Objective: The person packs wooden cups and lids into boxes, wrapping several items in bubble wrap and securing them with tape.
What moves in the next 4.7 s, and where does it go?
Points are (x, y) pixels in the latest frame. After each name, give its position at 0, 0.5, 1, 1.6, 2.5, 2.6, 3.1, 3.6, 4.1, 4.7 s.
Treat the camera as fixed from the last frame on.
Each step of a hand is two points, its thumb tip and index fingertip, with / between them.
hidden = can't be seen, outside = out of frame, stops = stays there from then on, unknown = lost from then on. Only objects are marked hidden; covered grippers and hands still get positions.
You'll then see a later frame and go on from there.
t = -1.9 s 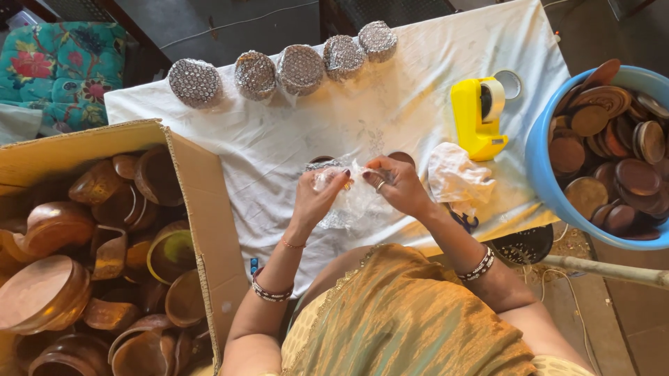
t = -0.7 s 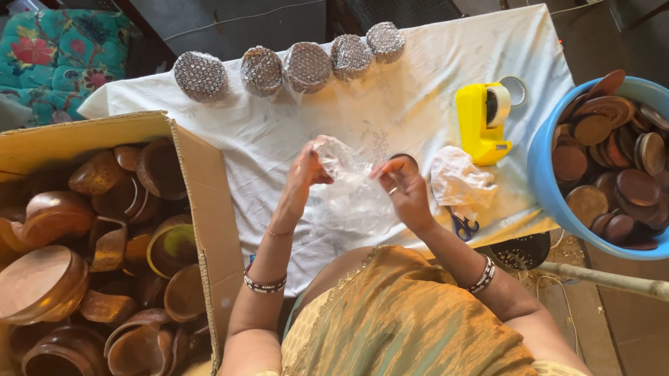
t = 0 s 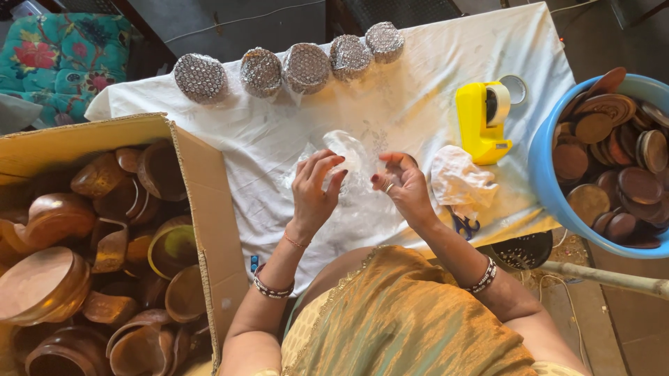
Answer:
clear bubble wrap sheet: (345, 180) (344, 186) (328, 177) (316, 165) (242, 154) (258, 165) (289, 175) (239, 174) (246, 165) (301, 182)
round wooden holder with coasters: (327, 174) (327, 174) (327, 174) (327, 174) (327, 174) (327, 174) (327, 174) (319, 177) (417, 150) (424, 144)
left hand: (344, 173)/(341, 160) (345, 175)/(343, 176) (301, 148)/(294, 147) (256, 148)/(254, 149) (325, 183)/(319, 173) (348, 203)/(344, 191) (328, 198)/(325, 196) (276, 182)/(273, 176) (277, 168)/(277, 160) (360, 209)/(364, 200)
right hand: (374, 176)/(381, 162) (361, 191)/(365, 191) (358, 207)/(360, 206) (392, 173)/(390, 169) (365, 168)/(352, 161) (351, 186)/(340, 168) (371, 153)/(361, 155) (319, 200)/(302, 167) (401, 167)/(409, 133) (336, 207)/(331, 201)

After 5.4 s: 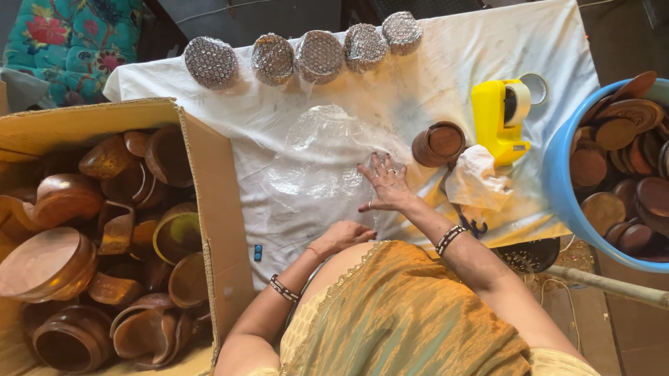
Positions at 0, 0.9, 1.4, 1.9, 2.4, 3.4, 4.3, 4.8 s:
round wooden holder with coasters: (439, 144) (439, 144) (439, 144) (433, 140) (384, 142) (353, 164) (329, 169) (326, 163)
left hand: (372, 234)/(373, 234) (338, 166)/(327, 143) (371, 214)/(376, 180) (370, 216)/(375, 190) (369, 215)/(380, 189) (353, 180)/(350, 163) (347, 184)/(309, 159) (342, 180)/(303, 151)
right hand: (360, 209)/(359, 166) (365, 212)/(357, 164) (385, 171)/(387, 141) (415, 154)/(456, 118) (379, 160)/(413, 118) (354, 182)/(365, 141) (345, 191)/(332, 165) (347, 175)/(353, 148)

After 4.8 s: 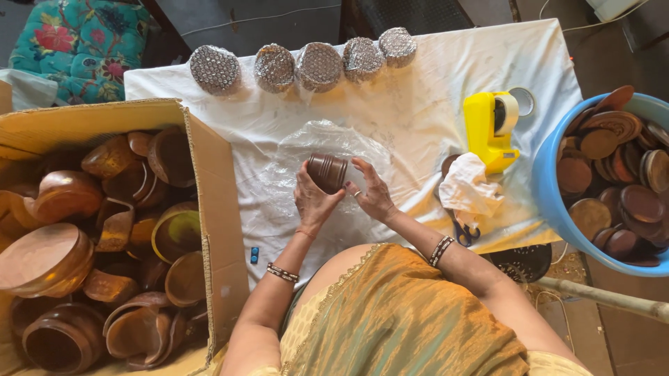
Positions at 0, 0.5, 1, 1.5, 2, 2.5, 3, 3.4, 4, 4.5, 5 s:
clear bubble wrap sheet: (328, 169) (328, 169) (328, 169) (328, 169) (330, 166) (333, 168) (327, 182) (329, 185) (327, 183) (329, 178) (325, 172)
round wooden holder with coasters: (327, 172) (342, 176) stops
left hand: (343, 189)/(305, 160) (327, 176)/(320, 169) (327, 171)/(321, 164) (311, 151)/(303, 135) (337, 132)/(332, 128) (338, 178)/(341, 174) (336, 189)/(341, 176) (334, 191)/(340, 177) (339, 185)/(337, 182) (337, 173)/(331, 158) (333, 175)/(321, 153)
right hand: (348, 185)/(354, 158) (364, 182)/(367, 168) (365, 180)/(367, 169) (348, 188)/(345, 170) (346, 194)/(337, 183) (348, 191)/(340, 178) (355, 243)/(347, 223) (356, 233)/(356, 231) (354, 191)/(351, 179) (351, 167)/(357, 161) (350, 181)/(336, 169)

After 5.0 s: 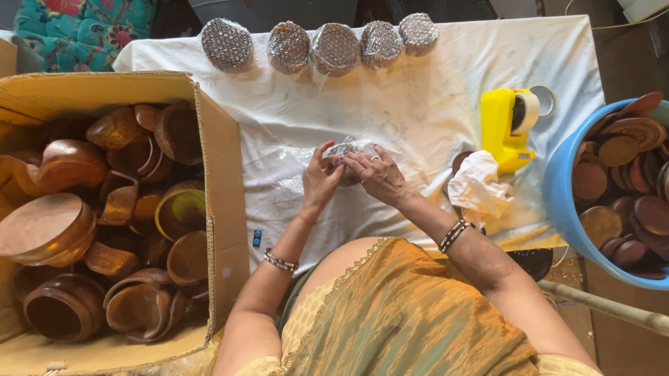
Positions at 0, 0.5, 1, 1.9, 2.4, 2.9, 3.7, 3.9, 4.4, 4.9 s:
clear bubble wrap sheet: (343, 162) (334, 165) (344, 162) (358, 160) (362, 162) (350, 157) (342, 166) (343, 166) (351, 161) (352, 159)
left hand: (342, 165)/(331, 141) (283, 180)/(275, 184) (329, 152)/(334, 152) (369, 184)/(360, 161) (366, 182)/(360, 161) (354, 177)/(355, 151) (313, 203)/(310, 168) (324, 190)/(324, 185) (350, 169)/(340, 159) (344, 174)/(342, 165)
right hand: (359, 172)/(346, 158) (357, 176)/(343, 160) (360, 174)/(345, 159) (394, 169)/(417, 144) (414, 168)/(420, 167) (362, 159)/(362, 159) (351, 171)/(346, 165) (353, 171)/(348, 165) (355, 172)/(351, 164) (358, 175)/(350, 163)

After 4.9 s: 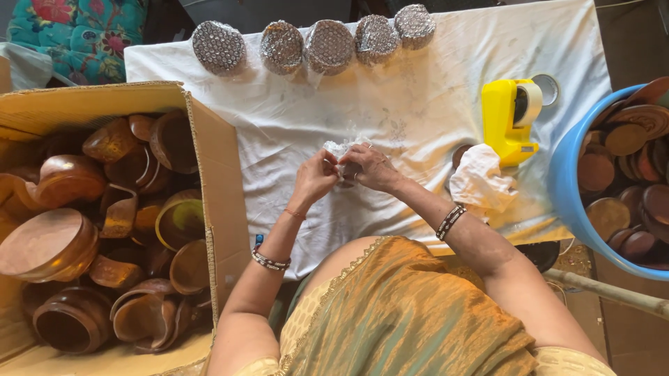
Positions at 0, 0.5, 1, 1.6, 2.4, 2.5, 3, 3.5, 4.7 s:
left hand: (336, 173)/(333, 164) (339, 171)/(334, 152) (343, 173)/(341, 164) (339, 174)/(343, 151) (337, 169)/(340, 160) (337, 167)/(339, 163) (337, 169)/(340, 163) (338, 167)/(340, 164) (343, 176)/(345, 168)
right hand: (350, 174)/(342, 162) (351, 170)/(347, 155) (361, 147)/(371, 128) (348, 174)/(347, 166) (352, 181)/(344, 165) (353, 183)/(344, 164) (352, 191)/(343, 167) (407, 194)/(402, 188) (360, 177)/(354, 163)

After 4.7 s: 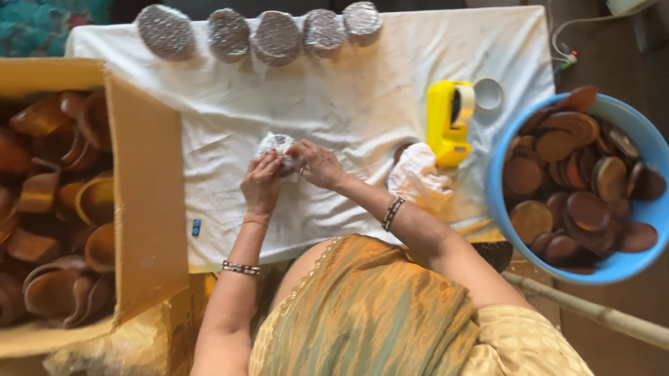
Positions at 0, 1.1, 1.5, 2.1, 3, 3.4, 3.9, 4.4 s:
strip of clear tape: hidden (460, 124) (465, 121) (460, 146) (457, 163) (451, 154) (292, 140) (286, 142)
right hand: (296, 166)/(289, 151) (460, 127)/(459, 134) (470, 127)/(469, 132) (465, 157)/(461, 161) (463, 164)/(461, 169) (455, 152)/(451, 158) (286, 134)/(293, 146) (282, 141)/(298, 151)

